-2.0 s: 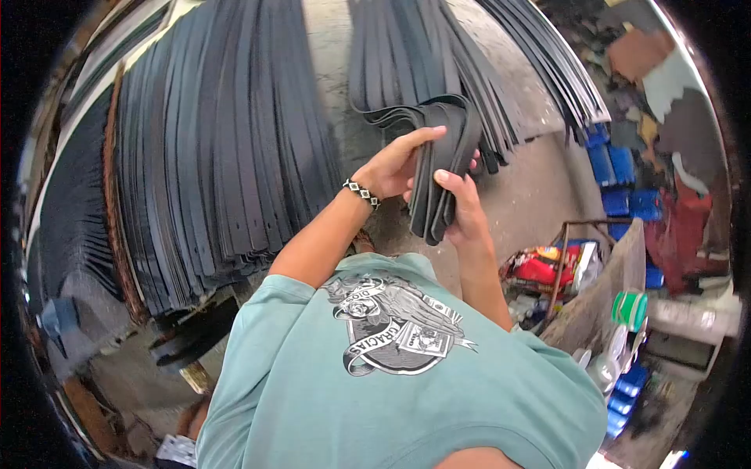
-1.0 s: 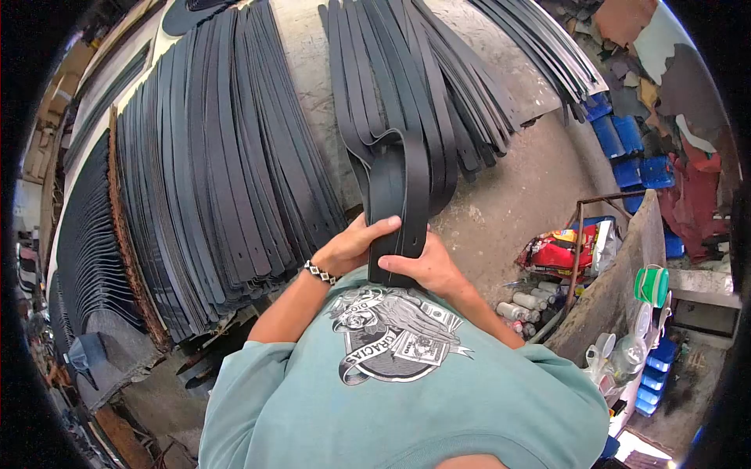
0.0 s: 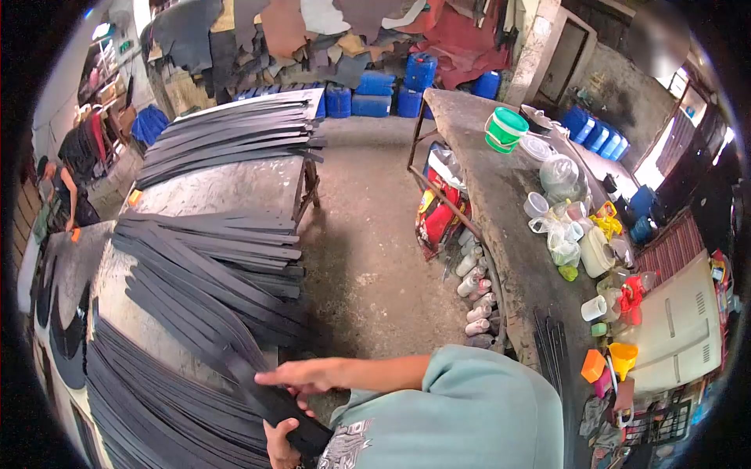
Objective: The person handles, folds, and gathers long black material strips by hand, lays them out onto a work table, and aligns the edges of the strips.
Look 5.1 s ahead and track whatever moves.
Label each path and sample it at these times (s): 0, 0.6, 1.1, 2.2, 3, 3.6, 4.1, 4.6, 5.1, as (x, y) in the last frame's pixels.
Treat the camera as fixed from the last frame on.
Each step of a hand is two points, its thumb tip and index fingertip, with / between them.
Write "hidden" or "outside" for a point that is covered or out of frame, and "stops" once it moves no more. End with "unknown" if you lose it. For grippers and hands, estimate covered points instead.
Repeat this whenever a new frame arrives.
bundle of long black strips: (221, 338) (205, 360) (199, 352) (201, 387) (202, 410) (128, 459) (73, 389) (409, 430) outside
left hand: (294, 424)/(289, 399) (278, 416)/(275, 404) (297, 413)/(291, 393) outside outside unknown
right hand: (261, 380)/(275, 397) (228, 391)/(230, 390) (247, 397)/(248, 398) (277, 453)/outside outside (172, 460)/(139, 445) unknown

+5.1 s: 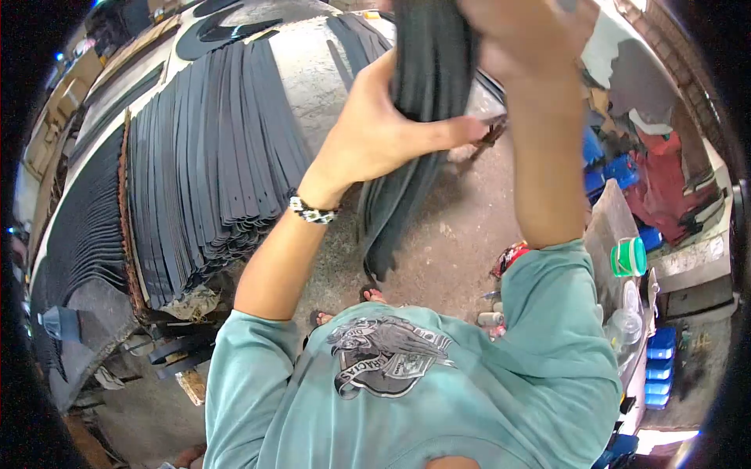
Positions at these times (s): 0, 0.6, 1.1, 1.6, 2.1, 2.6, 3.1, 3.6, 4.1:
bundle of long black strips: (417, 158) (443, 156) (419, 200) (403, 193) (366, 205) (368, 244) (424, 205) (457, 210) (468, 220)
left hand: (476, 135)/(448, 71) (442, 119)/(417, 97) (413, 158)/(385, 130) (389, 161)/(365, 122) (320, 198)/(289, 144) (309, 333)/(298, 277) (383, 290)/(411, 258) (458, 273)/(460, 251) (468, 257)/(462, 251)
right hand: outside (421, 43)/outside (464, 193)/(434, 31) (396, 228)/(391, 159) (365, 229)/(348, 171) (405, 238)/(351, 214) (464, 204)/(417, 169) (477, 224)/(445, 190) (452, 250)/(426, 266)

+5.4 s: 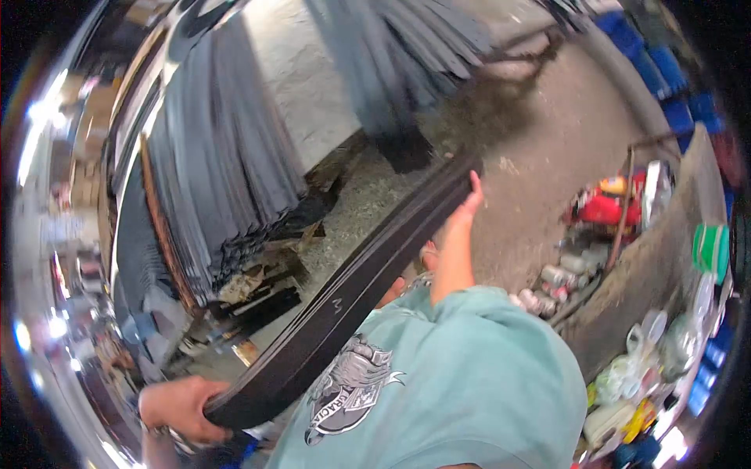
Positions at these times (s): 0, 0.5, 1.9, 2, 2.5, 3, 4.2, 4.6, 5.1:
bundle of long black strips: (350, 299) (269, 309) (148, 221) (153, 214) (167, 220) (161, 220) (160, 237) (157, 256) (162, 238)
left hand: (230, 438)/(236, 412) (237, 388)/(245, 366) (182, 298)/(192, 286) (179, 287)/(188, 275) (183, 276)/(192, 271) (183, 276)/(192, 272) (188, 308)/(203, 304) (188, 306)/(195, 309) (193, 295)/(193, 299)
right hand: (475, 173)/(458, 162) (514, 70)/(502, 55) (108, 140)/(110, 142) (114, 141)/(117, 145) (154, 157)/(156, 142) (156, 186)/(152, 178) (175, 269)/(170, 260) (174, 268)/(169, 261) (191, 288)/(199, 290)

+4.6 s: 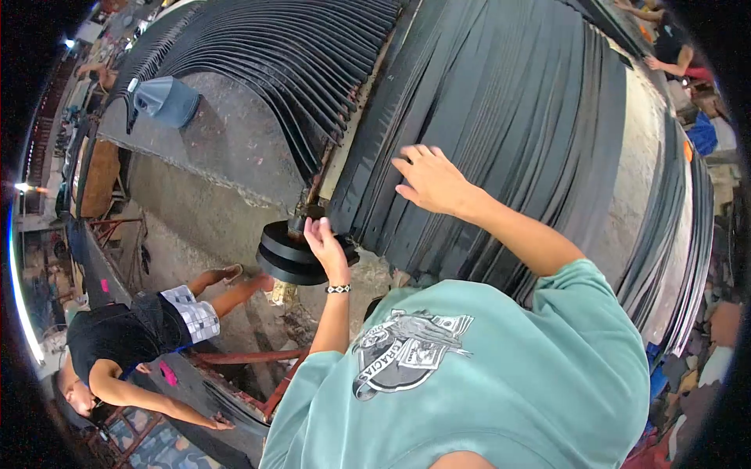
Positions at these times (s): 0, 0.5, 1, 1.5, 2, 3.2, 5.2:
bundle of long black strips: (385, 123) (401, 101) (404, 101) (400, 90) (400, 90) hidden hidden
bundle of long black strips: (665, 223) (665, 223) (665, 223) (665, 223) (665, 223) (626, 284) hidden
left hand: (324, 218)/(312, 216) (347, 216)/(330, 207) (361, 227)/(334, 201) (359, 243)/(333, 223) (563, 337)/(568, 322) (620, 354)/(616, 354) unknown
right hand: (400, 187)/(398, 161) (357, 206)/(363, 221) (367, 268)/(370, 271) (500, 345)/(503, 342) (589, 350)/(593, 343) (633, 351)/(624, 337) unknown

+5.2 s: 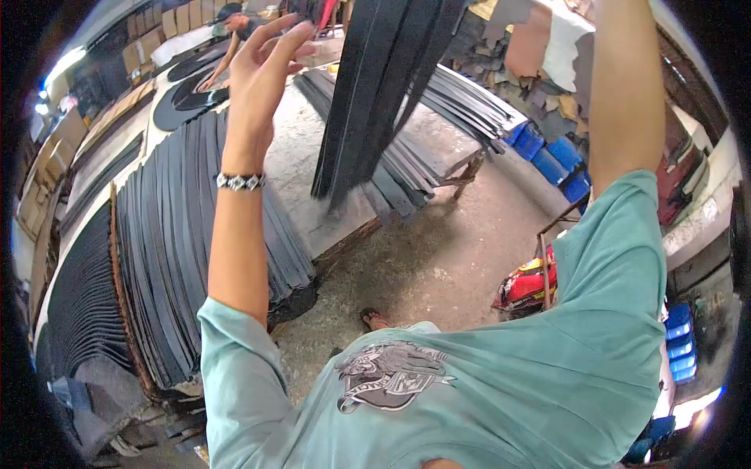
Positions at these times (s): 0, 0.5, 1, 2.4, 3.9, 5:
bundle of long black strips: hidden hidden (555, 117) (528, 214) (509, 250) (429, 296)

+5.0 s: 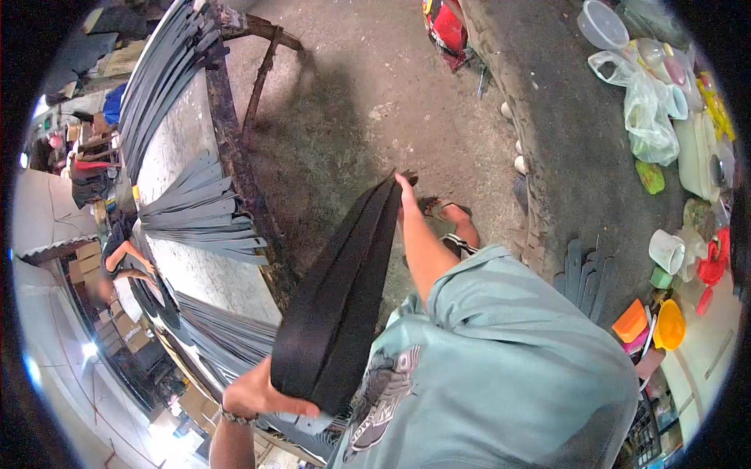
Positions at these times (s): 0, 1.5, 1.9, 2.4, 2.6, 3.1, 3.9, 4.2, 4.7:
bundle of long black strips: (340, 293) (301, 421) outside outside (325, 461) (280, 443) (289, 411) (291, 409) (295, 409)
left hand: (317, 414)/(313, 353) outside outside/(421, 467) outside/(435, 458) (435, 463)/(428, 450) (356, 454)/(357, 441) (327, 428)/(331, 420) (332, 428)/(335, 418) (334, 427)/(340, 417)
right hand: (399, 170)/(382, 181) (143, 248)/(143, 246) (162, 423)/(161, 412) (227, 457)/(234, 457) (243, 445)/(250, 448) (220, 429)/(227, 431) (253, 397)/(246, 395) (262, 397)/(253, 393) (270, 400)/(263, 397)

